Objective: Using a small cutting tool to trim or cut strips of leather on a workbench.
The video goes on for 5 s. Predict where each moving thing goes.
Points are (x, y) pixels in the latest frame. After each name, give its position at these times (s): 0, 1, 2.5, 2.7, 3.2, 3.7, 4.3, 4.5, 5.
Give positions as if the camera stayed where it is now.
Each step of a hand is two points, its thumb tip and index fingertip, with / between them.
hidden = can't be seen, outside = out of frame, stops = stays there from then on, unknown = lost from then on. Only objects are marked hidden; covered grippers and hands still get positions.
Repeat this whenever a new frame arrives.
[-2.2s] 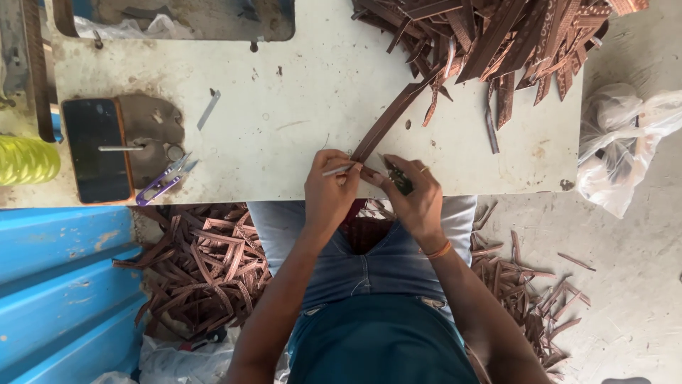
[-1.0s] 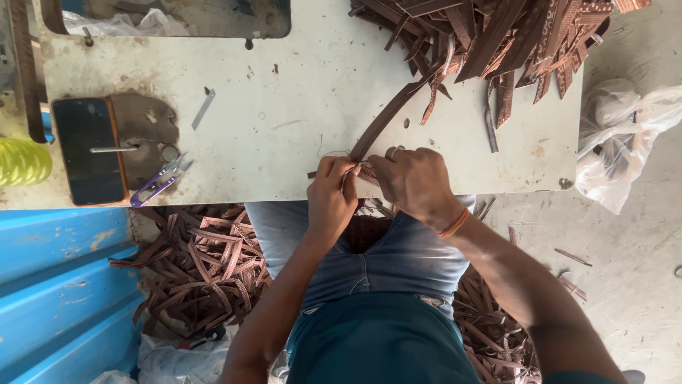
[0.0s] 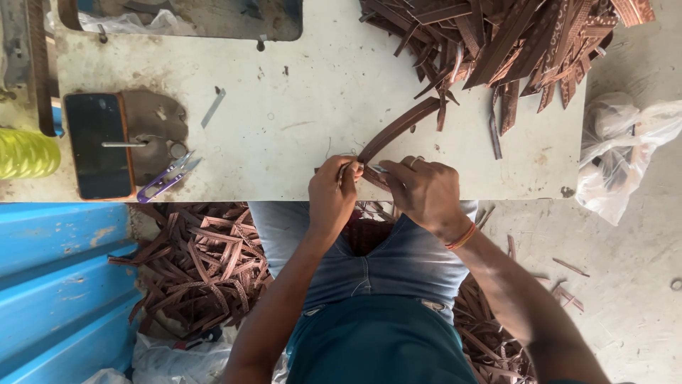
dark green thread snips: (380, 171) (393, 173) (378, 164) (387, 174) (387, 174) (396, 166) (279, 261) (420, 101) outside
V-shaped brown leather strap: (388, 134) (377, 126) (376, 121) (376, 122) (377, 121) (380, 124) (216, 237) (207, 269) hidden
left hand: (354, 164)/(356, 165) (348, 165)/(348, 163) (346, 157)/(346, 160) (345, 157)/(344, 159) (340, 156)/(338, 157) (335, 158)/(334, 159) (369, 218)/(366, 220) (375, 211)/(369, 209) (375, 210)/(368, 208)
right hand: (386, 173)/(383, 167) (378, 178)/(392, 160) (378, 167)/(380, 164) (376, 178)/(388, 155) (378, 179)/(389, 158) (382, 172)/(391, 158) (299, 258)/(280, 236) (437, 123)/(440, 94) outside

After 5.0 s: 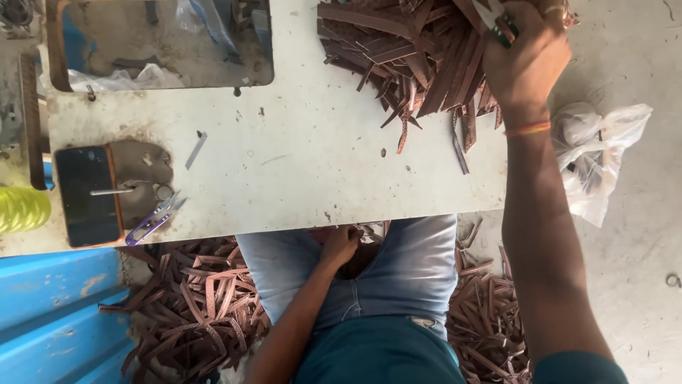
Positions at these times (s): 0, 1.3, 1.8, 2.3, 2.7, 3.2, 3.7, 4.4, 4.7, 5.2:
dark green thread snips: (498, 23) (370, 190) (352, 181) (359, 180) (349, 187) (347, 187) (350, 187) (352, 184) (348, 182) (362, 189)
thin brown leather strip: hidden (350, 170) (342, 179) (334, 188) (328, 195) stops
left hand: (362, 231)/(355, 229) (326, 192)/(323, 185) (339, 189)/(331, 177) (330, 181)/(328, 183) stops
right hand: (500, 19)/(508, 15) (363, 190)/(363, 176) (342, 187)/(345, 173) (357, 188)/(361, 170) (357, 194)/(355, 181) (356, 187)/(354, 184) (355, 191)/(353, 183) (357, 186)/(356, 178) (353, 183)/(350, 178) (352, 191)/(363, 175)

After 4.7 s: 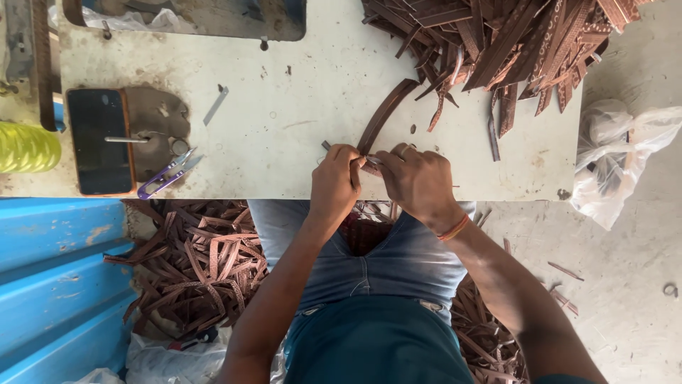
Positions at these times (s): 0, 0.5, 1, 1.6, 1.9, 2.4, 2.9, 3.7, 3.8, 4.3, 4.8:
dark green thread snips: (375, 160) (387, 169) (385, 169) (373, 167) (395, 172) (401, 169) (379, 173) (378, 172) (387, 173) (412, 179) (399, 182)
V-shaped brown leather strap: (378, 121) (375, 120) (382, 119) (385, 126) (386, 124) (392, 124) (393, 126) (393, 127) (394, 125) (417, 138) hidden
thin brown leather strip: (355, 171) (350, 169) (351, 174) (350, 177) (350, 174) (351, 170) (355, 173) (340, 172) (337, 173) (337, 196) hidden
left hand: (360, 158)/(357, 159) (356, 158)/(353, 158) (355, 160)/(351, 161) (354, 165)/(353, 163) (359, 164)/(354, 162) (363, 166)/(355, 169) (366, 164)/(357, 168) (357, 165)/(353, 167) (356, 166)/(353, 169) (348, 210)/(344, 204) (374, 214)/(368, 210)
right hand: (380, 162)/(378, 156) (377, 171)/(391, 154) (385, 174)/(388, 159) (380, 167)/(383, 165) (384, 177)/(393, 156) (397, 176)/(403, 154) (382, 176)/(382, 165) (383, 177)/(382, 167) (380, 179)/(385, 165) (403, 178)/(408, 173) (399, 162)/(395, 150)

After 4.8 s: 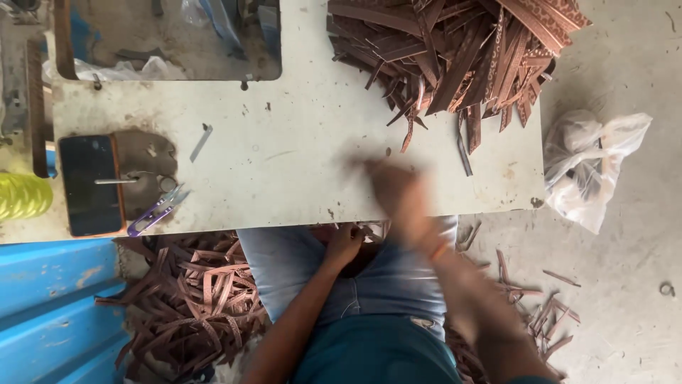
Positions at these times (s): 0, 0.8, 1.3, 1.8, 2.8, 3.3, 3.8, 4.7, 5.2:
dark green thread snips: (381, 197) (359, 203) (365, 181) (379, 185) (349, 183) (347, 178) (350, 181) (345, 182) (364, 180)
V-shaped brown leather strap: hidden (335, 150) (347, 142) (354, 147) (354, 145) (346, 137) stops
thin brown leather strip: hidden (332, 182) (336, 182) (334, 181) (325, 188) (313, 181) (328, 188) stops
left hand: (365, 230)/(360, 228) (368, 248)/(361, 247) (342, 187)/(328, 175) (336, 177)/(335, 177) (337, 178)/(335, 179) (334, 178)/(334, 178) (336, 182)/(334, 180) (332, 178)/(332, 180) (331, 180)/(330, 180)
right hand: (378, 177)/(373, 166) (358, 202)/(355, 185) (354, 187)/(360, 176) (365, 188)/(372, 174) (354, 190)/(353, 179) (355, 186)/(357, 181) (352, 184)/(355, 178) (352, 186)/(352, 179) (353, 183)/(356, 170)

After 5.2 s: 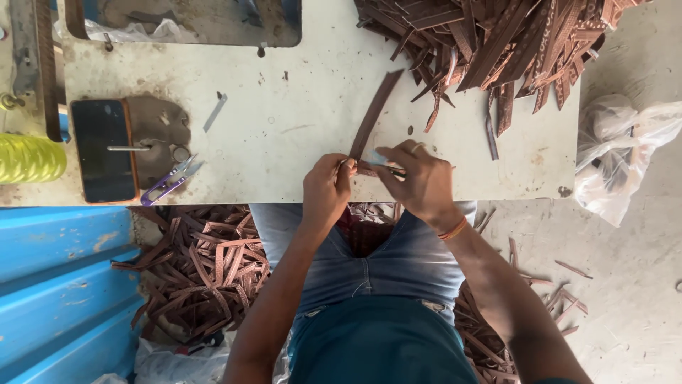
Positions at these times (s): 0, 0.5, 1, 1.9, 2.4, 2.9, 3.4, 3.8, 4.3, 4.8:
dark green thread snips: (386, 164) (364, 163) (399, 175) (389, 172) (373, 167) (372, 173) (382, 170) (367, 164) (397, 176) (282, 242)
V-shaped brown leather strap: (370, 121) (375, 123) (387, 127) (382, 119) (388, 127) (378, 124) (370, 117) (376, 121) (381, 126) (238, 207)
thin brown leather strip: (345, 165) (347, 177) (344, 164) (345, 161) (344, 157) (342, 156) (340, 156) (347, 165) (317, 178) hidden
left hand: (350, 162)/(348, 162) (354, 164)/(351, 164) (357, 160)/(354, 161) (354, 159)/(350, 161) (355, 161)/(350, 164) (355, 162)/(351, 164) (352, 161)/(349, 165) (355, 163)/(351, 164) (347, 190)/(348, 195) (387, 199)/(372, 188)
right hand: (374, 167)/(378, 153) (365, 164)/(370, 162) (380, 182)/(393, 157) (383, 175)/(392, 157) (375, 171)/(377, 166) (376, 178)/(374, 166) (384, 176)/(386, 166) (375, 167)/(374, 163) (387, 180)/(401, 161) (297, 234)/(287, 212)

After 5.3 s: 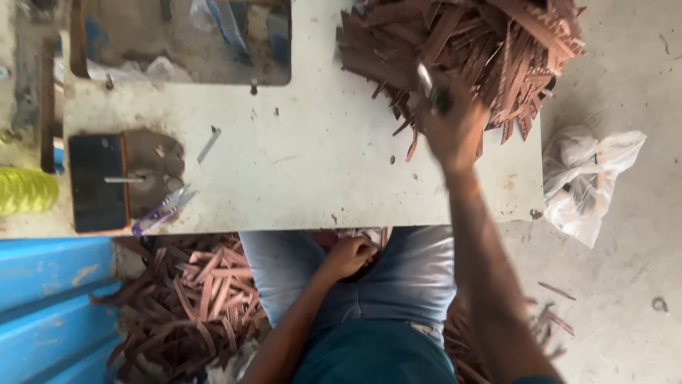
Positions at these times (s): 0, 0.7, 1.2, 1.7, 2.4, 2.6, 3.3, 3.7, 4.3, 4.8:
dark green thread snips: (434, 91) (380, 181) (388, 182) (378, 195) (363, 189) (362, 189) (370, 189) (356, 184) (385, 190) (368, 194)
left hand: (371, 245)/(371, 246) (349, 186)/(342, 174) (352, 184)/(352, 172) (348, 186)/(343, 186) (347, 191)/(346, 184) (348, 196)/(348, 184) (344, 184)/(341, 184) (340, 186)/(341, 182) (355, 180)/(348, 174) (341, 182)/(341, 185)
right hand: (425, 96)/(433, 86) (380, 184)/(376, 170) (371, 191)/(373, 178) (372, 201)/(375, 191) (368, 197)/(370, 185) (369, 194)/(368, 184) (372, 193)/(373, 184) (364, 184)/(364, 184) (371, 191)/(385, 175) (367, 199)/(374, 178)

